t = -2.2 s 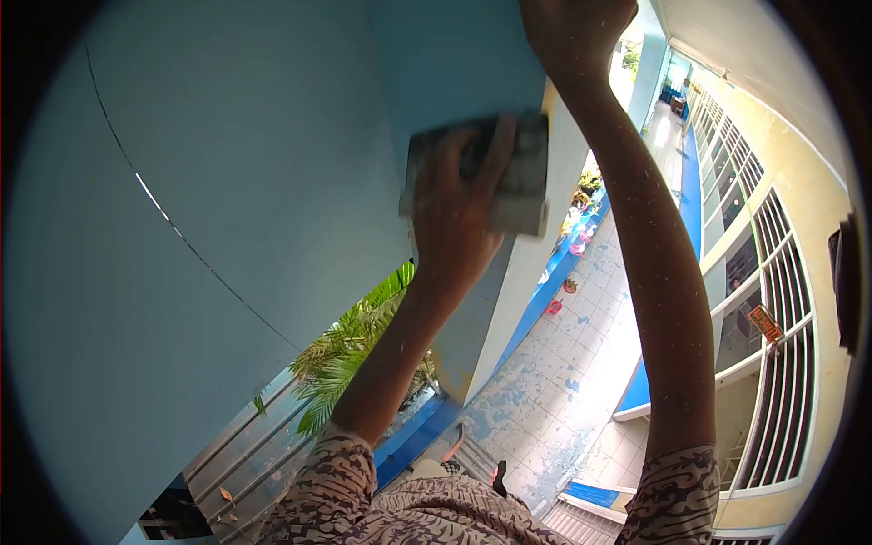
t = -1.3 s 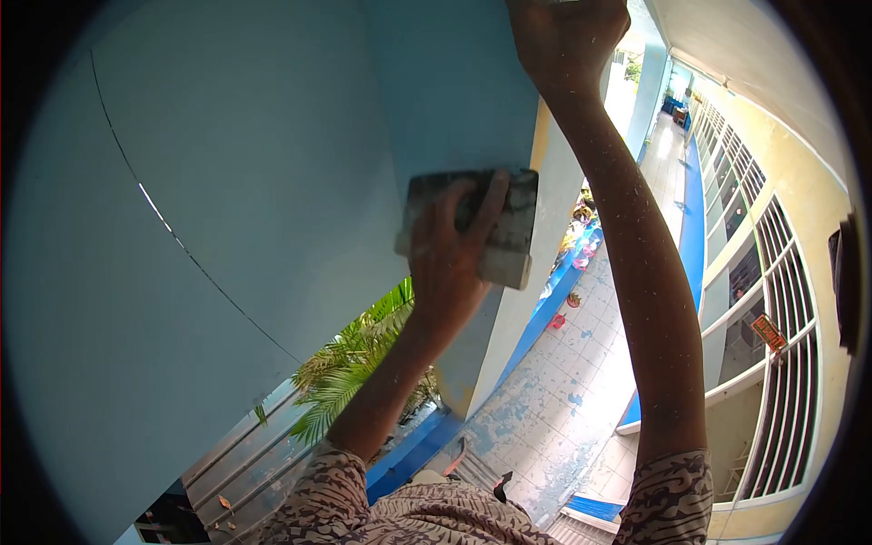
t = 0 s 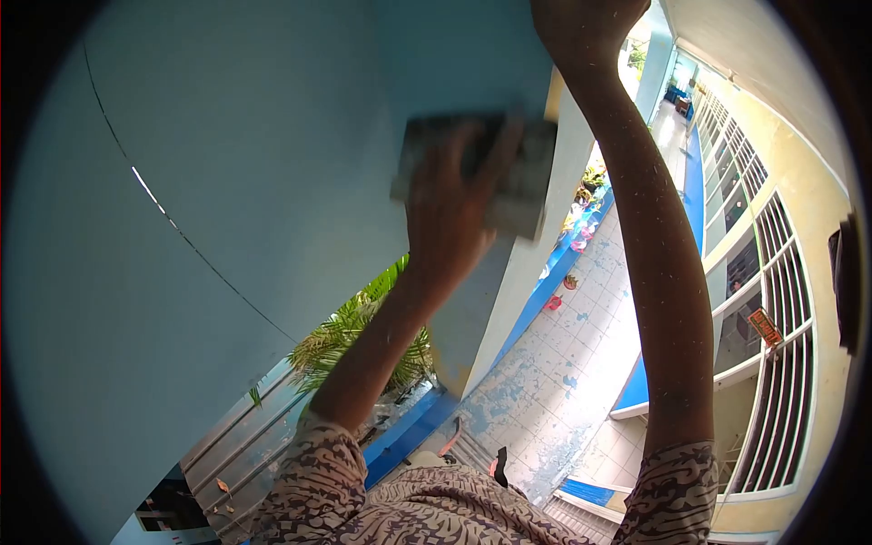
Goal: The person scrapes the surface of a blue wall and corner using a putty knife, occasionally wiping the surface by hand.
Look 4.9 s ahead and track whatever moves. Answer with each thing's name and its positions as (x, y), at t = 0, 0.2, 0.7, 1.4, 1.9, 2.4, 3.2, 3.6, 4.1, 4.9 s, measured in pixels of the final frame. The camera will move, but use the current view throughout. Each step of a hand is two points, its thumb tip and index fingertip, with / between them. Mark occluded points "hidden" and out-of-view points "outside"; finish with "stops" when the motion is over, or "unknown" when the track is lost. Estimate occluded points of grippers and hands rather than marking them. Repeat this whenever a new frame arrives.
wide metal putty knife: (477, 174) (467, 261) (469, 224) (474, 248) (464, 332) (455, 391) (505, 339) (432, 210) (456, 201) (487, 204)
left hand: (487, 203)/(519, 134) (483, 276)/(499, 231) (489, 239)/(502, 179) (483, 268)/(505, 224) unknown

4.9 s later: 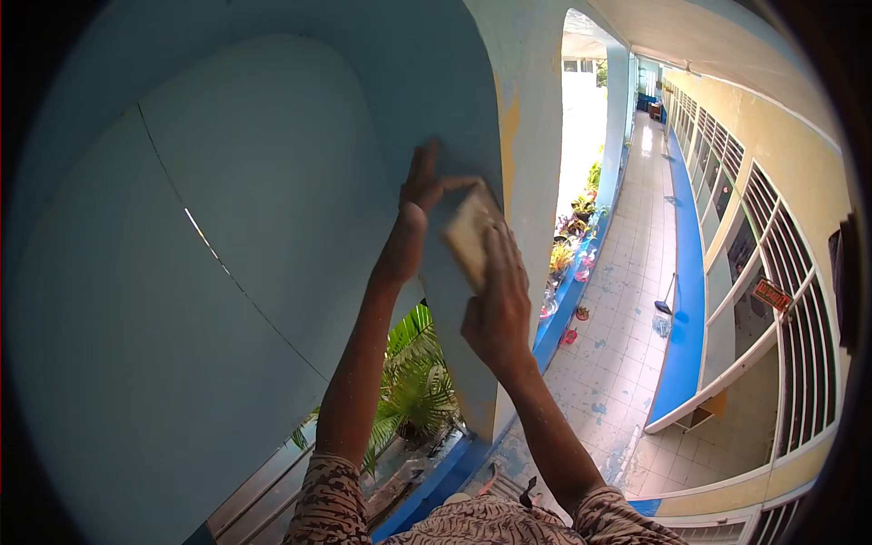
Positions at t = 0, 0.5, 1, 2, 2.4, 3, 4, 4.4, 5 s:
wide metal putty knife: (473, 234) (522, 342) (514, 336) (521, 317) (527, 312) (539, 277) (502, 306) (463, 268) (459, 254)
left hand: (417, 197)/(450, 153) (463, 170)/(415, 115) (442, 191)/(405, 130) (437, 189)/(402, 130) (434, 187)/(401, 130) (434, 187)/(401, 131) (430, 182)/(406, 137) (412, 159)/(397, 118) (307, 30)/outside
right hand: (489, 291)/(499, 231) (533, 327)/(546, 316) (523, 310)/(529, 309) (524, 294)/(537, 288) (523, 290)/(538, 281) (526, 268)/(544, 251) (489, 301)/(506, 283) (462, 268)/(477, 260) (458, 255)/(469, 250)

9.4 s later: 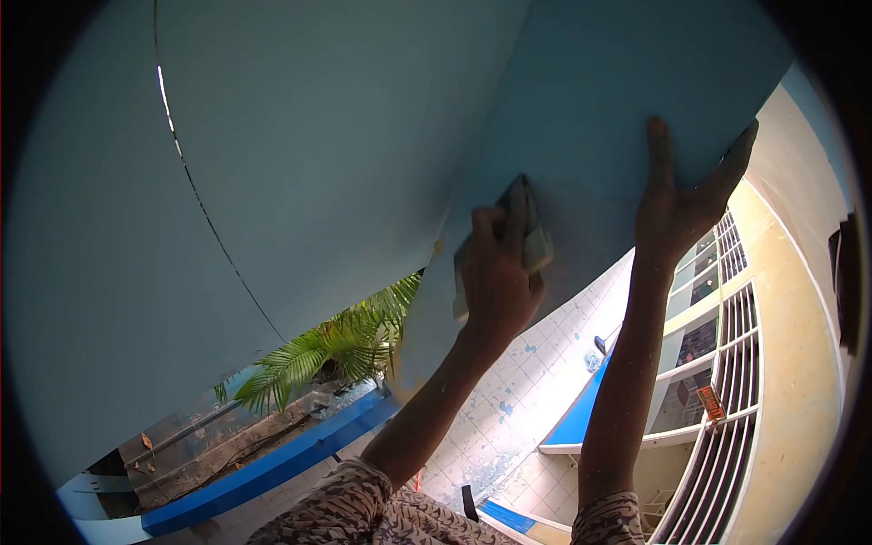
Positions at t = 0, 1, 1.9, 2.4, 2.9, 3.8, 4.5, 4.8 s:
wide metal putty knife: (511, 245) (504, 262) (499, 239) (486, 221) (500, 269) (503, 263) (512, 247) (500, 236)
left hand: (522, 261)/(520, 190) (515, 271)/(519, 201) (501, 242)/(497, 178) (497, 253)/(490, 183) (509, 273)/(508, 213) (510, 256)/(509, 187) (528, 254)/(527, 185) (509, 248)/(510, 186)
right hand: (652, 118)/(746, 123) (662, 116)/(738, 117) (662, 118)/(738, 124) (664, 120)/(732, 122) stops

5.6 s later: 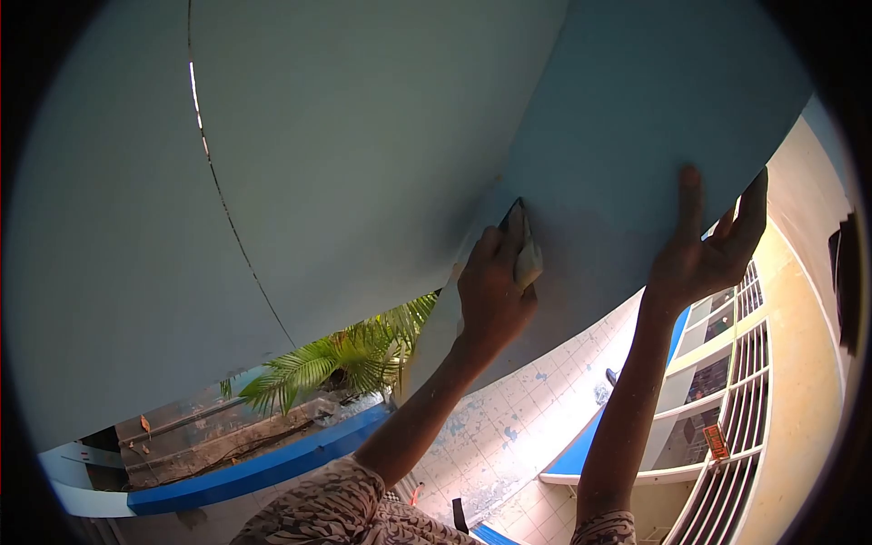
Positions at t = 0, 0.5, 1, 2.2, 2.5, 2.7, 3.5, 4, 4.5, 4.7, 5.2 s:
wide metal putty knife: (512, 253) (538, 216) (531, 289) (575, 243) (577, 228) (558, 301) (606, 233) (587, 202) (610, 215) (597, 128) (578, 107)
left hand: (513, 257)/(516, 199) (545, 255)/(549, 182) (557, 299)/(581, 238) (605, 276)/(628, 204) (606, 270)/(634, 198) (586, 322)/(623, 261) (632, 261)/(665, 192) (584, 230)/(589, 150) (597, 230)/(617, 157) (588, 178)/(593, 106) (584, 141)/(571, 81)
right hand: (693, 162)/(750, 164) (691, 168)/(757, 172) (700, 168)/(759, 171) (716, 190)/(741, 182) (716, 191)/(738, 184) (719, 196)/(740, 185) (752, 241)/(734, 187) (731, 231)/(735, 201) (688, 197)/(734, 193) (691, 198)/(734, 197) unknown

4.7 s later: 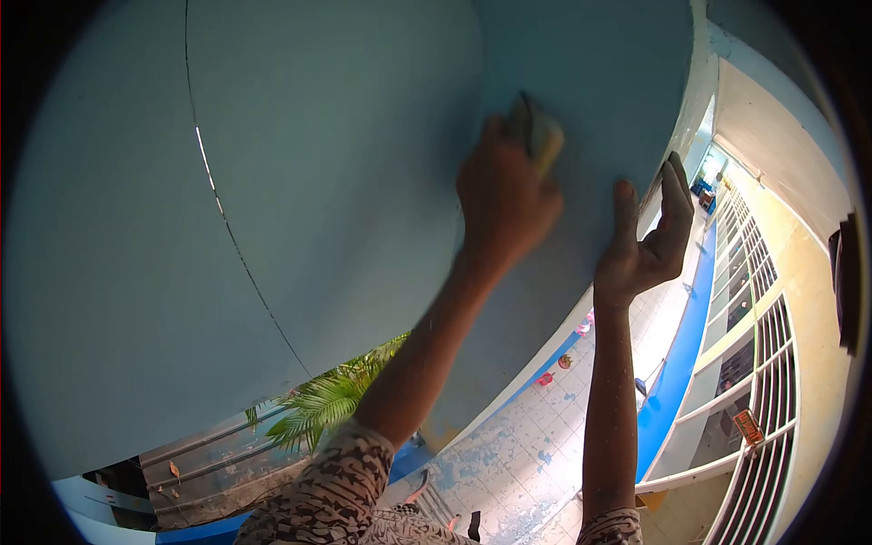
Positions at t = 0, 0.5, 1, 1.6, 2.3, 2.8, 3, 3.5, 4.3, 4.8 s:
wide metal putty knife: (531, 140) (515, 127) (505, 127) (504, 116) (483, 358) (454, 264) (443, 229) (522, 214) (514, 116) (532, 106)
left hand: (532, 185)/(525, 123) (526, 155)/(506, 105) (511, 154)/(491, 106) (515, 139)/(495, 91) (503, 323)/(490, 318) (445, 202)/(442, 208) (432, 170)/(426, 175) (548, 275)/(512, 151) unknown

